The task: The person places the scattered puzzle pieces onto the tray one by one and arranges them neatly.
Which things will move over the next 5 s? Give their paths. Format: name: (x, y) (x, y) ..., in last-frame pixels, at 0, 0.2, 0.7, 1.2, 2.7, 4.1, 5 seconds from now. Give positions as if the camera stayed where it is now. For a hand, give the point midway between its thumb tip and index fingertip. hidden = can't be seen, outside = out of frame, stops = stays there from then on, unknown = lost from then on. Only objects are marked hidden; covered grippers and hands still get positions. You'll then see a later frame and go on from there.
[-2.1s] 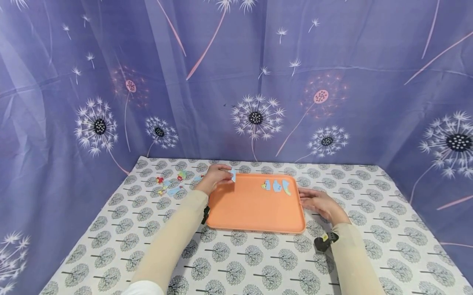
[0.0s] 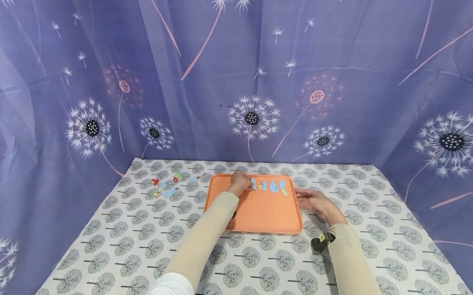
blue puzzle piece with purple tip: (169, 193) (169, 193) (169, 193) (169, 193) (169, 193) (178, 188) (212, 177)
left hand: (255, 183) (254, 182) (248, 179) (233, 174) (172, 189) (180, 183) (213, 175)

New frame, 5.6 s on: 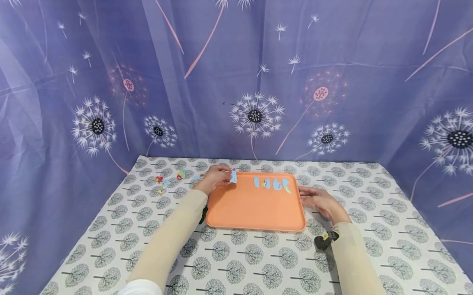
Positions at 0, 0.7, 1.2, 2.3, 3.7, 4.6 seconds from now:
blue puzzle piece with purple tip: (234, 176) (245, 180) (247, 182) stops
left hand: (235, 174) (246, 179) (248, 182) (246, 181) (201, 171) (204, 176)

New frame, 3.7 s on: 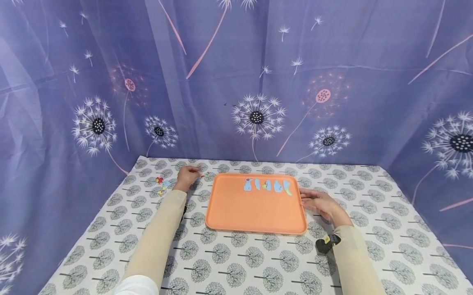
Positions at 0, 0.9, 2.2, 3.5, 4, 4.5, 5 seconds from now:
long blue puzzle piece with dark multicolored end: (198, 178) (199, 178) (204, 180) (237, 184) stops
left hand: (202, 172) (204, 177) (207, 174) (239, 181) stops

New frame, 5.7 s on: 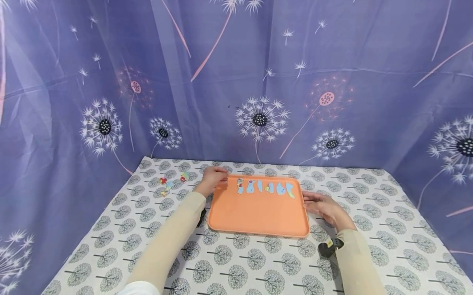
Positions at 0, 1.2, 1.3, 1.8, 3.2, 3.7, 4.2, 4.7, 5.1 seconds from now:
blue and yellow puzzle piece: (166, 189) (166, 189) (166, 189) (168, 188) (183, 184) (206, 179) (221, 181) (228, 182) (230, 184)
left hand: (230, 173) (170, 176) (168, 178) (170, 186) (185, 178) (208, 175) (222, 176) (229, 177) (232, 179)

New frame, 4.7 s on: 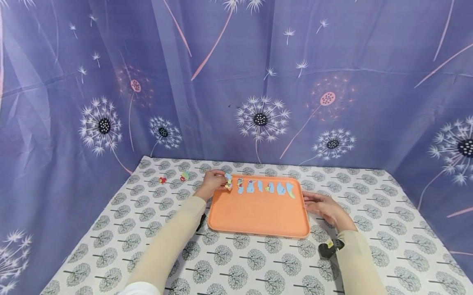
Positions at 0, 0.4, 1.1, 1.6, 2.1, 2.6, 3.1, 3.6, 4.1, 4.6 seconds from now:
green and red puzzle piece: (184, 176) (184, 176) (184, 176) (184, 176) (184, 176) (184, 176) (184, 176) (184, 175) (193, 174) (214, 174)
left hand: (229, 177) (232, 179) (230, 182) (226, 177) (203, 169) (186, 171) (187, 175) (187, 176) (194, 173) (214, 172)

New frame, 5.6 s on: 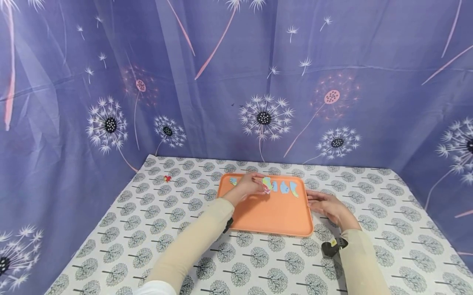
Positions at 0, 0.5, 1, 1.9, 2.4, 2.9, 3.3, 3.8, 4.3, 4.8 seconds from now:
green and red puzzle piece: (267, 185) (284, 195) (291, 204) (293, 208) stops
left hand: (267, 184) (284, 195) (292, 204) (294, 205) (276, 192) (247, 175) (215, 170) (180, 172) (167, 178) (169, 181)

